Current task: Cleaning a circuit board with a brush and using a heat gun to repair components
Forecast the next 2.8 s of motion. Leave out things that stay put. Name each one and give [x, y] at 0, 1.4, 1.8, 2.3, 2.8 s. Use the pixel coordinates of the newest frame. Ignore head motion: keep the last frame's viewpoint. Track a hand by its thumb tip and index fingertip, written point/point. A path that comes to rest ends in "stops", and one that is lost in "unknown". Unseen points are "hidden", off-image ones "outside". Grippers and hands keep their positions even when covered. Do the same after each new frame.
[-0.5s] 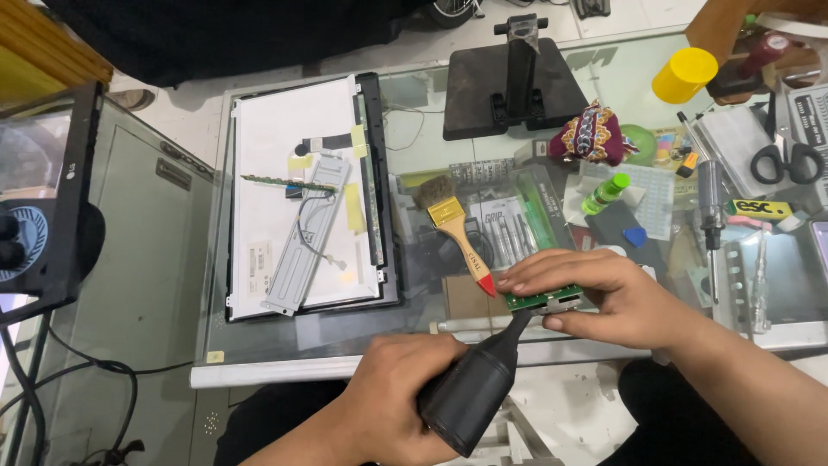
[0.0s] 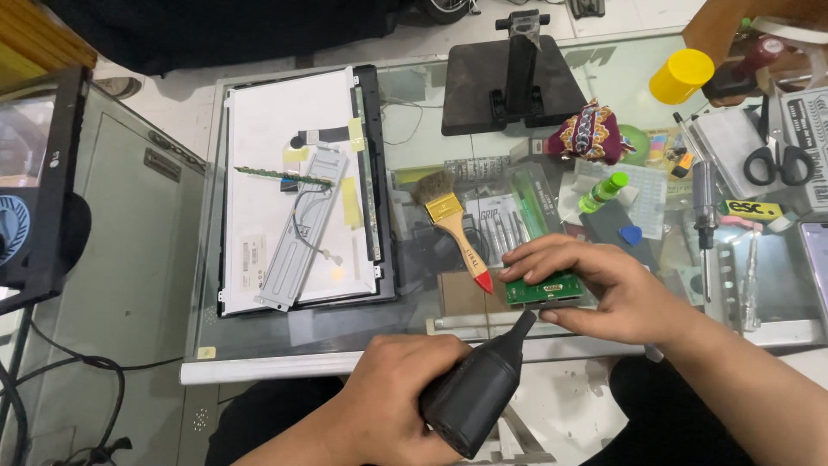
black handheld air blower: [476, 388] [489, 382] [493, 376] [483, 362] [480, 357]
small green circuit board: [543, 289] [522, 278] [519, 278] [520, 271] [520, 269]
left hand: [472, 422]/[465, 379] [480, 409]/[476, 368] [489, 404]/[472, 366] [480, 390]/[474, 348] [489, 374]/[494, 297]
right hand: [541, 316]/[530, 287] [537, 292]/[520, 268] [535, 296]/[515, 269] [529, 294]/[516, 261] [528, 286]/[513, 252]

